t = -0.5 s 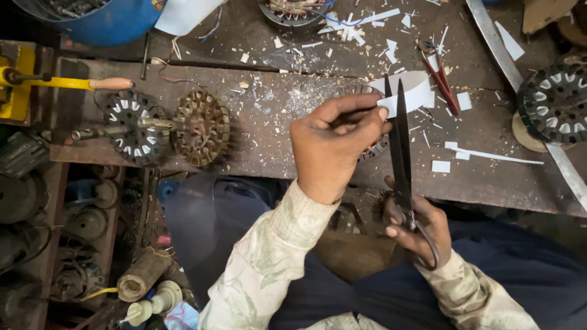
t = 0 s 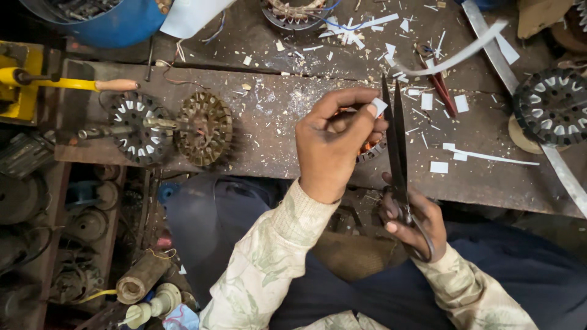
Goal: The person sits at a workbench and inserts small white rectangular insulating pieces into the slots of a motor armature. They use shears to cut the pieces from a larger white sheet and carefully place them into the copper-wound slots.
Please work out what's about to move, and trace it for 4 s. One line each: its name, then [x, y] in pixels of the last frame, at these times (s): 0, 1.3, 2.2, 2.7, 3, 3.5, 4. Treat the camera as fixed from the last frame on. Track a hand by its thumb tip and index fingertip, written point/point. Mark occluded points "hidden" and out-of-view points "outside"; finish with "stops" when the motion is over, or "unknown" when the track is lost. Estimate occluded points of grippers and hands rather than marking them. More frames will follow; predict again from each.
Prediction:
large metal shears: [400, 178] [425, 158] [436, 119] stops
small white insulating piece: [379, 106] [367, 104] [381, 152] [388, 176] [379, 172] [379, 180] hidden
left hand: [370, 111]/[372, 95] [359, 113]/[355, 97] [376, 175]/[387, 161] [381, 179]/[381, 173] [370, 172]/[371, 166] [371, 180]/[369, 174] [375, 183]/[372, 166]
right hand: [385, 227]/[386, 178] [403, 198]/[423, 165] [391, 178]/[399, 163] [391, 183]/[397, 169] [382, 181]/[389, 164] [381, 190]/[389, 178] [387, 188]/[390, 170]

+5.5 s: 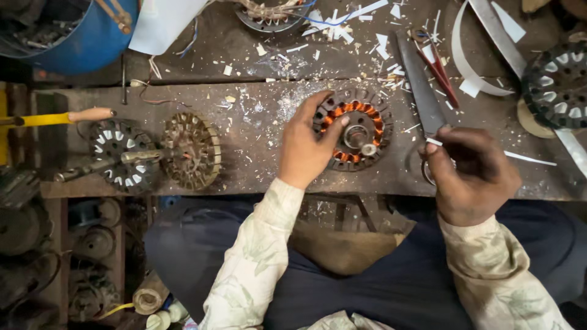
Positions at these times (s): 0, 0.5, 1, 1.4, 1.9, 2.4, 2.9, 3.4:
small white insulating piece: [434, 142] [393, 157] [388, 164] [385, 169] [386, 166] [393, 167] [392, 168] hidden
copper-wound motor armature: [353, 130] [374, 154] [378, 159] [377, 162] [376, 161] [387, 163] [390, 164] [392, 165]
left hand: [345, 120]/[327, 92] [367, 163]/[369, 130] [363, 171]/[376, 140] [366, 173]/[375, 143] [373, 171]/[376, 143] [374, 180]/[383, 172] stops
right hand: [438, 148]/[446, 138] [398, 166]/[405, 156] [385, 177]/[391, 166] [384, 181]/[390, 172] [386, 179]/[394, 171] [397, 176]/[404, 165] stops

